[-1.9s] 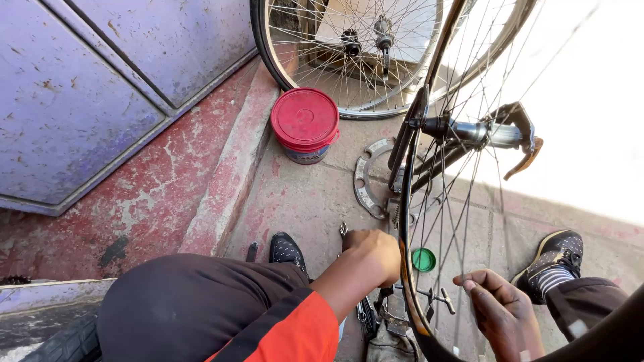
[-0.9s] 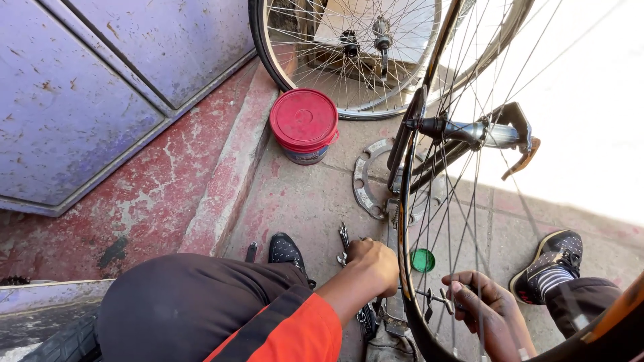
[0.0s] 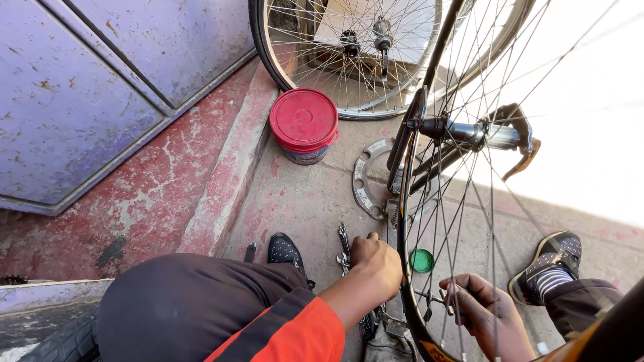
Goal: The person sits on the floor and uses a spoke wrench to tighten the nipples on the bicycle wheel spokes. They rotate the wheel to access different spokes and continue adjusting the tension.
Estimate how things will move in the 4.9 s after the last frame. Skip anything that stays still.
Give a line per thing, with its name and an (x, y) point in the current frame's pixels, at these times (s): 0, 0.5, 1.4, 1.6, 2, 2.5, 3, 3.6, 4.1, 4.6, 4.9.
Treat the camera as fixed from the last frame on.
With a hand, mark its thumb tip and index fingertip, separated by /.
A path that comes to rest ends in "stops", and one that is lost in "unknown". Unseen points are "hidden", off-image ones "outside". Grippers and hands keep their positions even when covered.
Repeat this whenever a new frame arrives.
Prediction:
left hand: (387, 285)/(384, 270) (413, 213)/(412, 197) (436, 168)/(434, 180) (451, 183)/(441, 184) (460, 167)/(461, 160) (462, 163)/(468, 130) (456, 167)/(454, 172) (423, 217)/(418, 197) (426, 211)/(423, 202) (420, 233)/(414, 210) (415, 238)/(414, 220)

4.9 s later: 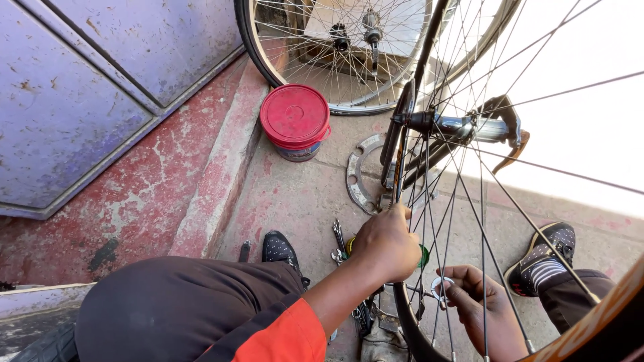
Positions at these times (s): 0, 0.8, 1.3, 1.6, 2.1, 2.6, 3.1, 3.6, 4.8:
round silver spoke wrench: (443, 290) (449, 289) (453, 293) (428, 307) (423, 308) (424, 314) (424, 315) (421, 312) (431, 317)
left hand: (409, 234)/(408, 216) (426, 247)/(425, 241) (431, 253)/(426, 242) (426, 252)/(424, 240) (424, 253)/(424, 237) (427, 264)/(424, 245) (424, 260)/(426, 254) (427, 268)/(420, 254) (437, 275)/(423, 256)
right hand: (446, 285)/(437, 274) (460, 290)/(454, 272) (467, 303)/(459, 278) (437, 310)/(429, 291) (435, 316)/(424, 295) (434, 316)/(422, 295) (436, 321)/(413, 308) (424, 316)/(423, 305) (435, 311)/(430, 313)

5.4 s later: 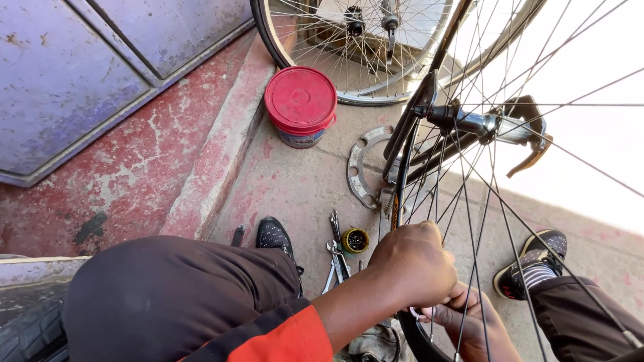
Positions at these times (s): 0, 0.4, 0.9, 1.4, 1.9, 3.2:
round silver spoke wrench: (421, 313) (430, 299) (442, 283) (424, 304) (418, 305) (432, 307)
left hand: (442, 259)/(432, 258) (429, 301)/(421, 286) (415, 234)/(408, 241) (427, 265)/(434, 259) (429, 267)/(437, 261) (446, 255)/(450, 259)
right hand: (422, 315)/(420, 304) (429, 304)/(437, 300) (447, 283)/(447, 262) (427, 304)/(418, 288) (431, 311)/(417, 299) (432, 305)/(433, 296)

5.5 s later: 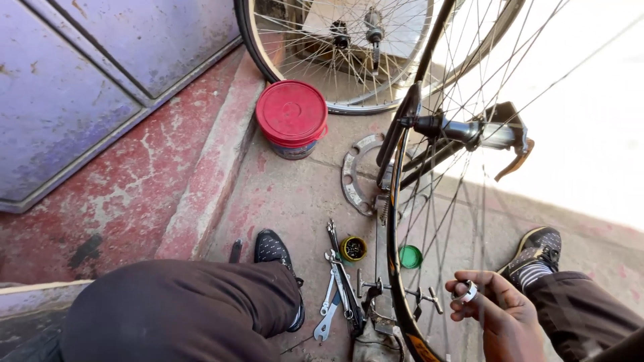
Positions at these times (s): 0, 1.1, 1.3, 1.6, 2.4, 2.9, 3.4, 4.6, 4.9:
round silver spoke wrench: (466, 292) (458, 290) (457, 290) (458, 291) (458, 293) (457, 293) (455, 292) (450, 296) (434, 303)
left hand: (449, 347)/outside (423, 216)/(428, 249) (415, 210)/(419, 239) (421, 216)/(418, 238) (459, 233)/(474, 227) (438, 234)/(439, 246) (408, 256)/(410, 235) (414, 260)/(405, 249) (421, 267)/(423, 266)
right hand: (460, 288)/(457, 277) (455, 290)/(452, 277) (458, 290)/(451, 276) (457, 292)/(451, 278) (454, 288)/(451, 277) (457, 296)/(449, 278) (453, 294)/(449, 279) (449, 292)/(445, 280) (433, 298)/(430, 289)

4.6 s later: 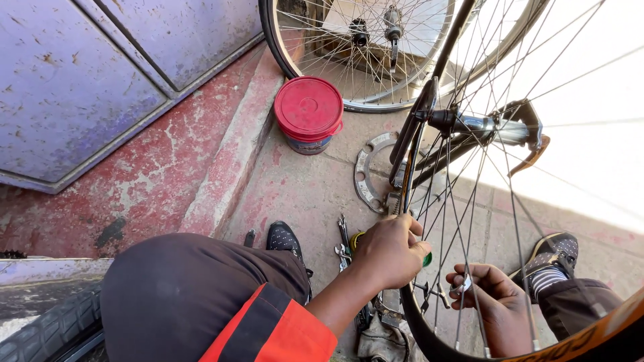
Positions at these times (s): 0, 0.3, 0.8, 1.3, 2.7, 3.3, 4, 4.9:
round silver spoke wrench: (462, 286) (446, 292) (443, 289) (430, 294) hidden (457, 278) (448, 281) (445, 276)
left hand: (427, 246)/(419, 236) (434, 253)/(435, 252) (432, 259)/(427, 240) (432, 259)/(429, 245) (442, 278)/(430, 276) (425, 240)/(422, 239) (464, 241)/(452, 269) (442, 221)/(436, 225)
right hand: (461, 282)/(457, 271) (444, 286)/(442, 278) (441, 286)/(443, 277) (431, 292)/(432, 285) (427, 289)/(433, 269) (454, 267)/(461, 261) (454, 272)/(456, 268) (451, 272)/(454, 266)

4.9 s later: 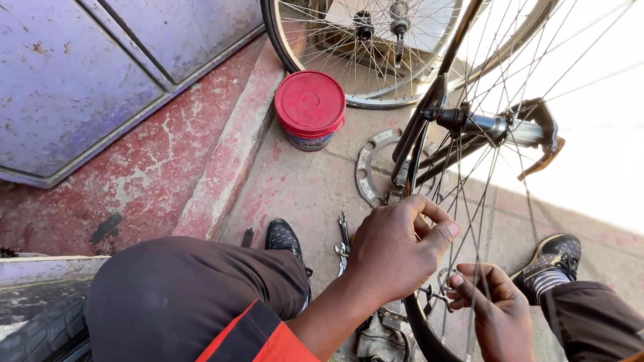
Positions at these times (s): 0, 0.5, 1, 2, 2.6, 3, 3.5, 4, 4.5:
black-rimmed bicycle wheel: (488, 127) (489, 127) (489, 127) (496, 127) (503, 128) (497, 129) (489, 129) (506, 127) (500, 128)
left hand: (451, 228)/(444, 231) (472, 233)/(454, 233) (483, 229)/(459, 230) (437, 219)/(435, 230) (456, 211)/(444, 217) (460, 248)/(452, 246) (423, 235)/(428, 231) (459, 212)/(448, 215) (466, 240)/(442, 218)

